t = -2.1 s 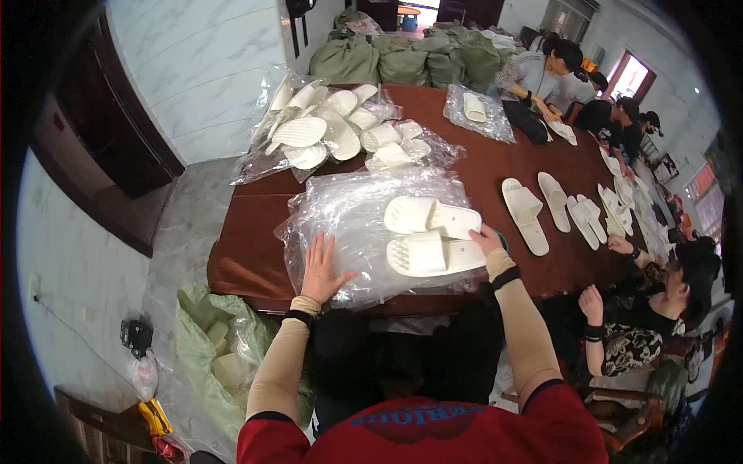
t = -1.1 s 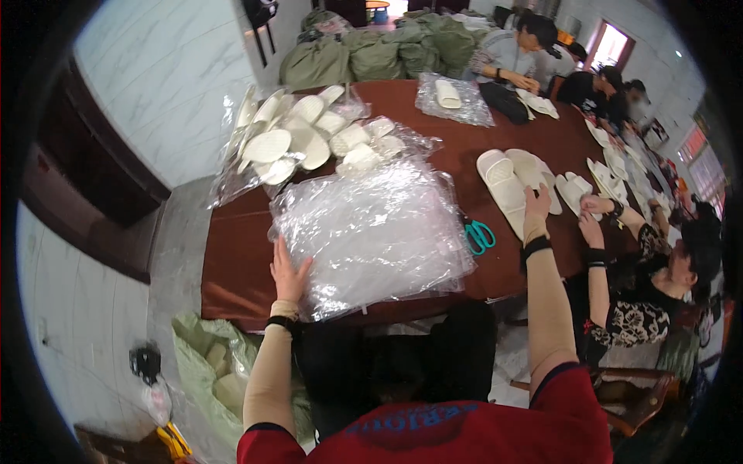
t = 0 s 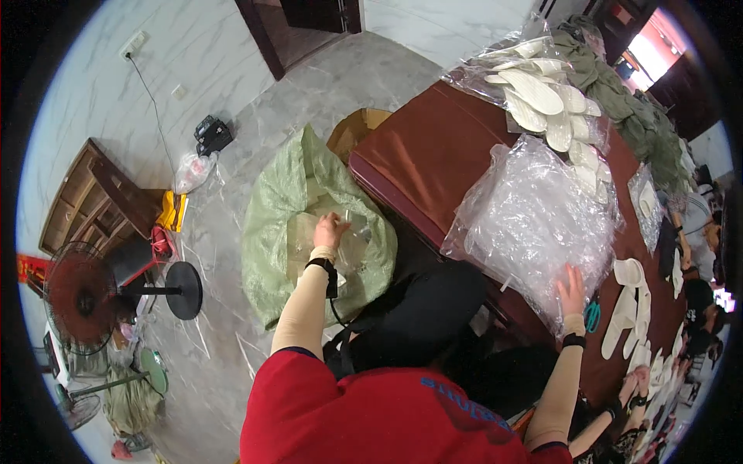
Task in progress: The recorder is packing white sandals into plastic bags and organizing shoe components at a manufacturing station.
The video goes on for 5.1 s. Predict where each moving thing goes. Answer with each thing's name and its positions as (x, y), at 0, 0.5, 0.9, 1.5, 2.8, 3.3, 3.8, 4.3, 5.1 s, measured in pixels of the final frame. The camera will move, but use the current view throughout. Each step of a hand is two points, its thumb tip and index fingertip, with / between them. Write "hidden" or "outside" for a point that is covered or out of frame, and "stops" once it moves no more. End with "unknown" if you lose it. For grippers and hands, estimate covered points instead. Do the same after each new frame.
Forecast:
pair of white sandals: (329, 238) (364, 187) (570, 242) (567, 231) (553, 264) (556, 264) (561, 265) (574, 267) (525, 252)
clear plastic bag: (331, 238) (375, 194) (570, 241) (556, 234) (546, 256) (550, 257) (562, 255) (577, 257) (529, 252)
left hand: (342, 224)/(333, 215) (330, 151)/(326, 154) (626, 217)/(630, 202) (525, 210)/(536, 191) (500, 238)/(510, 226) (514, 244)/(516, 231) (509, 241)/(505, 231) (514, 233)/(512, 227) (480, 220)/(492, 210)

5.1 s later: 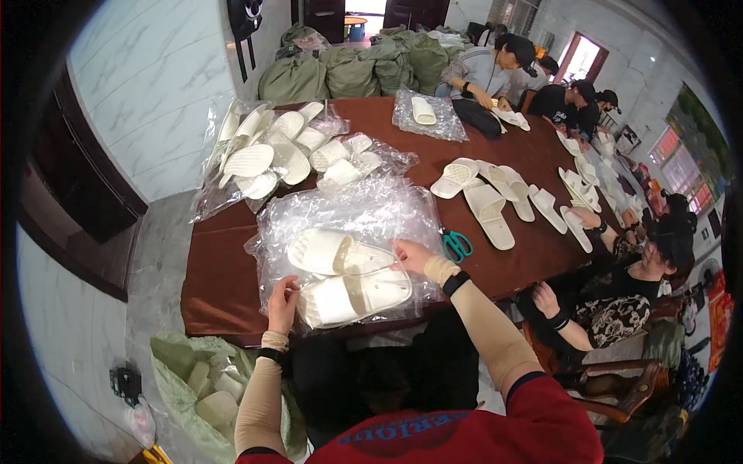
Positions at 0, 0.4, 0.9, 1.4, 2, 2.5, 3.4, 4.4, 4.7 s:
pair of white sandals: (348, 276) (349, 271) (345, 271) (349, 280) (349, 285) (360, 260) (445, 205) (463, 192) (463, 192)
clear plastic bag: (352, 273) (355, 269) (351, 269) (358, 278) (359, 280) (350, 261) (342, 250) stops
left hand: (295, 294)/(294, 279) (300, 290)/(297, 274) (298, 289)/(296, 273) (298, 287)/(297, 273) (292, 289)/(293, 275) (298, 278)/(293, 260) (299, 278)/(289, 259) (218, 398)/(217, 396) (233, 405)/(217, 391)
right hand: (392, 267)/(389, 247) (389, 271)/(384, 240) (388, 280)/(379, 232) (389, 280)/(390, 251) (394, 299)/(389, 295) (403, 249)/(396, 248) (489, 215)/(483, 208) (410, 264)/(399, 243) (395, 270)/(384, 249)

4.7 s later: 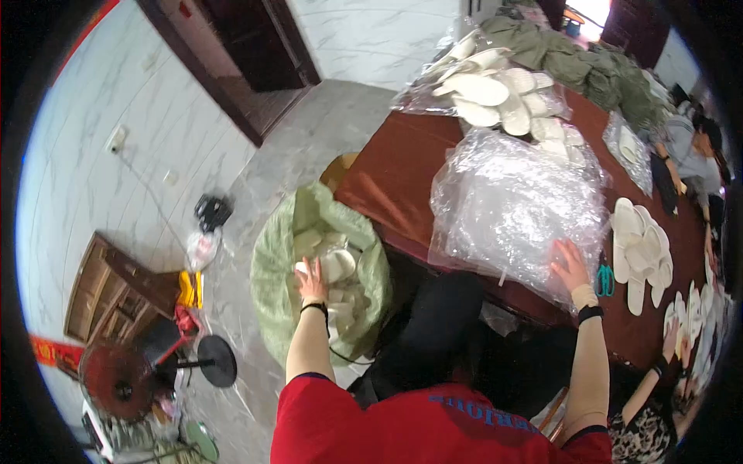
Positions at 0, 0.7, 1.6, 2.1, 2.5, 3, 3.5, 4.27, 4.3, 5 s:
pair of white sandals: (330, 266) (411, 173) (527, 245) (531, 247) (534, 236) (533, 233) (519, 241) (641, 268) (652, 268) hidden
clear plastic bag: (330, 266) (414, 184) (523, 239) (528, 241) (527, 230) (529, 225) (522, 230) (531, 220) (531, 220) hidden
left hand: (318, 283)/(313, 262) (316, 164)/(310, 139) (490, 221)/(498, 202) (491, 220)/(498, 199) (489, 220)/(495, 198) (490, 214)/(498, 189) (486, 214)/(496, 190) (490, 218)/(496, 197) (491, 217)/(496, 196) (481, 200)/(488, 186)
right hand: (552, 265)/(555, 241) (549, 264)/(556, 240) (592, 261)/(593, 251) (555, 271)/(559, 265) (569, 254)/(573, 248) (565, 244)/(575, 226) (556, 245)/(553, 243) (662, 293)/(665, 281) (672, 296)/(675, 284) (613, 263)/(615, 259)

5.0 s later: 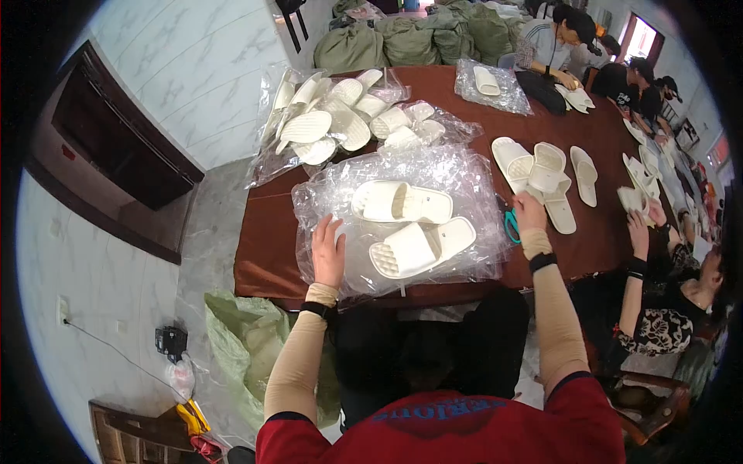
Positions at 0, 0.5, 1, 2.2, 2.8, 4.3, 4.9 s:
white sandal: (423, 247) (423, 247) (423, 247) (423, 247) (423, 247) (452, 219) (472, 189)
teal-handled scissors: (511, 224) (509, 220) (517, 225) (432, 208) (454, 192) (520, 218) (520, 218)
left hand: (342, 237)/(341, 222) (381, 174)/(384, 173) (396, 192)/(397, 194) (408, 211)/(413, 217) (374, 195)/(385, 198) (380, 238)/(391, 221) (378, 245)/(375, 209)
right hand: (514, 205)/(514, 200) (513, 235)/(517, 212) (515, 233)/(521, 215) (433, 221)/(429, 194) (463, 200)/(462, 178) (459, 225)/(455, 217) (473, 179)/(480, 179)

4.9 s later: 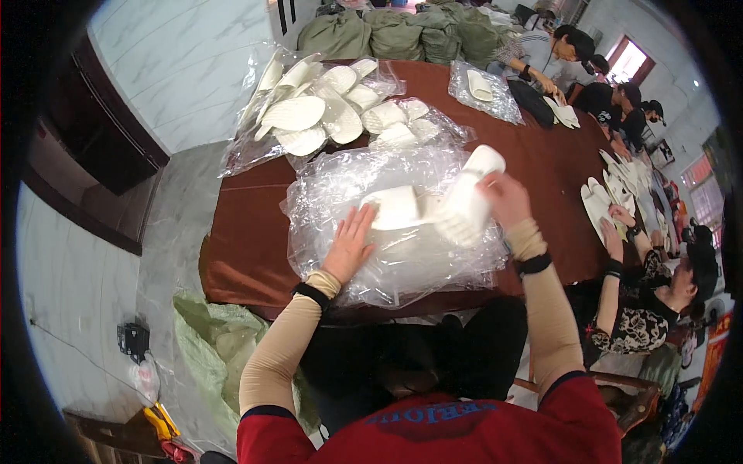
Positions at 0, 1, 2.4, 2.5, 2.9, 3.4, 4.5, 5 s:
white sandal: (470, 195) (558, 199) stops
white sandal: (404, 209) (554, 235) stops
pair of white sandals: (398, 123) (407, 126) (395, 244) (397, 245) (403, 244) (392, 238) (385, 236) (385, 239)
clear plastic bag: (414, 126) (409, 127) (407, 241) (410, 241) (417, 240) (412, 238) stops
left hand: (369, 247)/(370, 210) (378, 254)/(380, 227) (328, 231)/(327, 216) (331, 228)/(330, 216) (340, 216)/(336, 216) (323, 205)/(326, 208) (313, 204)/(319, 202) (316, 199)/(322, 201)
right hand: (478, 187)/(484, 187) (426, 117)/(428, 115) (484, 222)/(480, 219) (479, 229)/(478, 227) (472, 218)/(474, 216) (463, 233)/(467, 232) (433, 239)/(436, 219) (427, 253)/(431, 207)

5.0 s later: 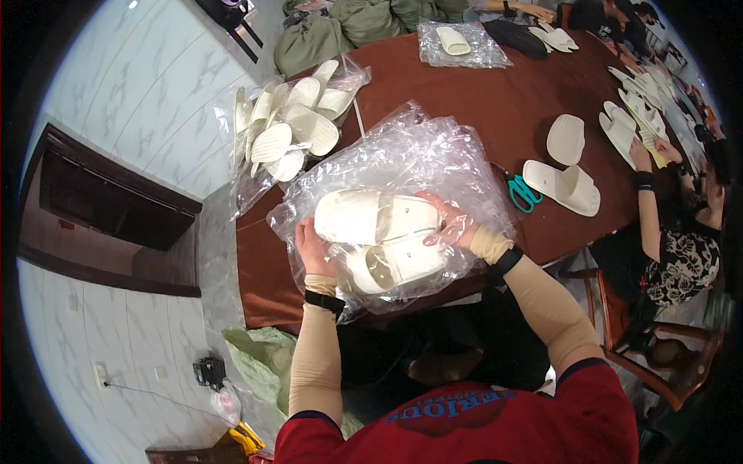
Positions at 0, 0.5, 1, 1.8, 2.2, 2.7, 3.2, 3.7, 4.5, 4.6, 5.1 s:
pair of white sandals: (381, 239) (409, 222) (431, 198) (418, 205) (519, 132) (341, 254) (464, 155) (542, 102) (536, 143) stops
clear plastic bag: (389, 238) (390, 229) (410, 211) (401, 214) (386, 224) (386, 224) (386, 224) (386, 224) (390, 246) (409, 247) (436, 237)
left hand: (305, 221)/(312, 221) (295, 226)/(301, 231) (338, 220)/(328, 222) (342, 221)/(323, 202) (365, 234)/(346, 210) (362, 254)/(342, 227) (381, 232)/(358, 207) (355, 226)/(340, 209) (368, 215)/(369, 215) (397, 213)/(400, 212) (429, 210)/(427, 202)
right hand: (426, 242)/(419, 192) (445, 209)/(441, 174) (473, 193)/(470, 163) (458, 199)/(457, 170) (557, 157)/(577, 136) (410, 227)/(404, 171) (521, 157)/(526, 141) (572, 116)/(581, 108) (526, 193)/(512, 173) (524, 215)/(507, 190) (499, 231)/(478, 219)

